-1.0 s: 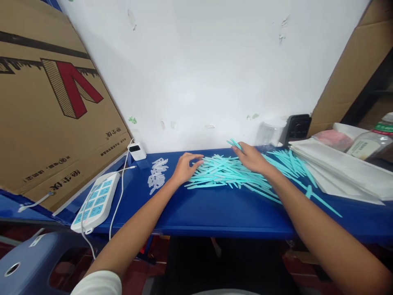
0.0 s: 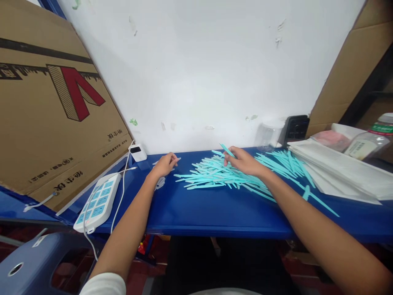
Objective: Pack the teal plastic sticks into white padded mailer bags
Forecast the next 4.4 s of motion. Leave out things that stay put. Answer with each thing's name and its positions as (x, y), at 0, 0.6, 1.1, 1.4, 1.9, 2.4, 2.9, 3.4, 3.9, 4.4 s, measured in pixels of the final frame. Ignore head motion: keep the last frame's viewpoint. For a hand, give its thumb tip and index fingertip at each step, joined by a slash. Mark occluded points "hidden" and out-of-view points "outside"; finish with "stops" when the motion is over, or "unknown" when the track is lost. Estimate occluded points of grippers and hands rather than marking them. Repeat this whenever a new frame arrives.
bunch of teal plastic sticks: (228, 152) (225, 157) (225, 158) (224, 161) (234, 148) (230, 152) (228, 156) (226, 157) (226, 155) (229, 149)
left hand: (181, 160)/(178, 162) (199, 161)/(199, 160) (202, 165)/(202, 162) (207, 169)/(207, 167) (204, 164)/(205, 163) (171, 167)/(168, 167) (188, 162)/(185, 163) (199, 164)/(199, 163) (204, 165)/(203, 164) (171, 165)/(170, 164)
right hand: (223, 155)/(226, 161) (219, 160)/(224, 167) (218, 162)/(223, 169) (214, 165)/(219, 172) (229, 150)/(231, 156) (229, 154)/(232, 157) (221, 158)/(227, 162) (219, 162)/(227, 169) (219, 159)/(222, 163) (228, 153)/(232, 162)

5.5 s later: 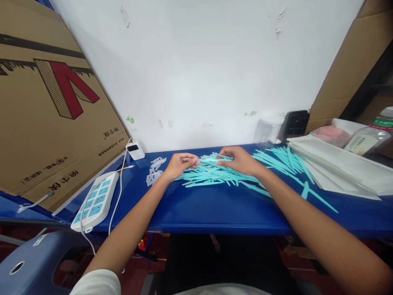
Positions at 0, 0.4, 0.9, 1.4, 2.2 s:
bunch of teal plastic sticks: (223, 157) (221, 161) (224, 152) (229, 146) (220, 152)
left hand: (198, 160)/(198, 159) (202, 163)/(201, 163) (197, 156)/(196, 157) (173, 158)/(172, 157) (181, 159)/(177, 161)
right hand: (217, 163)/(221, 162) (214, 165)/(218, 164) (218, 152)/(219, 159) (231, 148)/(226, 152) (221, 155)/(220, 154)

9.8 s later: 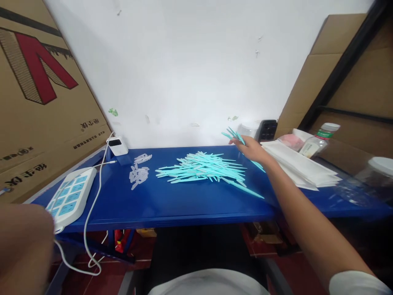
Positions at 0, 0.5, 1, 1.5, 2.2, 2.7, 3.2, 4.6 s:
bunch of teal plastic sticks: (236, 137) (220, 140) (214, 145) (210, 149) (210, 150) (219, 143) (216, 146) (213, 146)
handful of clear plastic caps: (139, 172) (139, 172) (139, 172) (139, 172) (139, 172) (139, 172) (145, 166) (165, 147)
right hand: (232, 138)/(230, 144) (219, 143)/(218, 145) (214, 148)/(211, 149) (210, 151)/(209, 155) (213, 153)/(208, 153) (220, 147)/(216, 147) (219, 149)/(215, 149) (211, 149)/(212, 153)

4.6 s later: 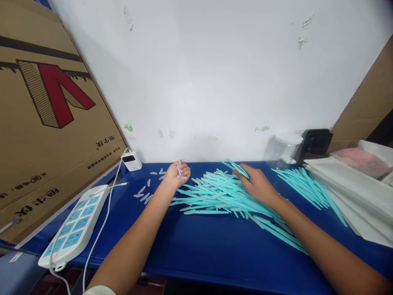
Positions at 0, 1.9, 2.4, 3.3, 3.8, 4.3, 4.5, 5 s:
bunch of teal plastic sticks: (239, 170) (235, 173) (235, 175) stops
handful of clear plastic caps: (179, 169) (205, 187) (203, 186) (197, 182) (197, 178) stops
left hand: (185, 163)/(181, 163) (213, 177)/(211, 186) (212, 171)/(208, 183) (208, 190)/(203, 187) (209, 177)/(205, 181) (205, 165)/(203, 172) stops
right hand: (236, 173)/(238, 178) (223, 178)/(220, 180) (225, 177)/(225, 180) (226, 176)/(235, 184) (225, 178)/(233, 186) (225, 179)/(225, 187) stops

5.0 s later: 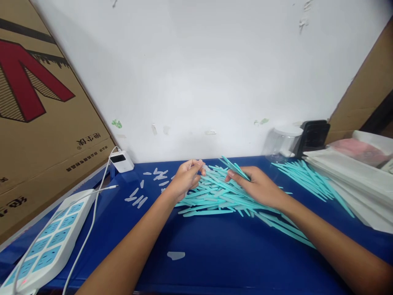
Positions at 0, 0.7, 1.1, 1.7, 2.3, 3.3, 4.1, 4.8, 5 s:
handful of clear plastic caps: (198, 173) (198, 173) (200, 173) (190, 173) hidden hidden (192, 168) (194, 172) (190, 170)
clear plastic cap: (176, 255) (176, 255) (176, 255) (176, 255) hidden hidden (205, 169) (207, 172) (205, 170)
left hand: (205, 160)/(203, 169) (205, 160)/(203, 169) (215, 166)/(209, 175) (196, 155)/(197, 167) (184, 254)/(182, 240) (185, 230)/(179, 231) (203, 159)/(203, 166) (203, 163)/(204, 169) (200, 161)/(201, 168)
right hand: (229, 172)/(228, 182) (229, 174)/(242, 185) (227, 177)/(234, 187) (235, 167)/(241, 175) (232, 169)/(237, 179) (232, 172)/(244, 183) (230, 173)/(239, 185) (228, 174)/(239, 190) (228, 173)/(240, 190)

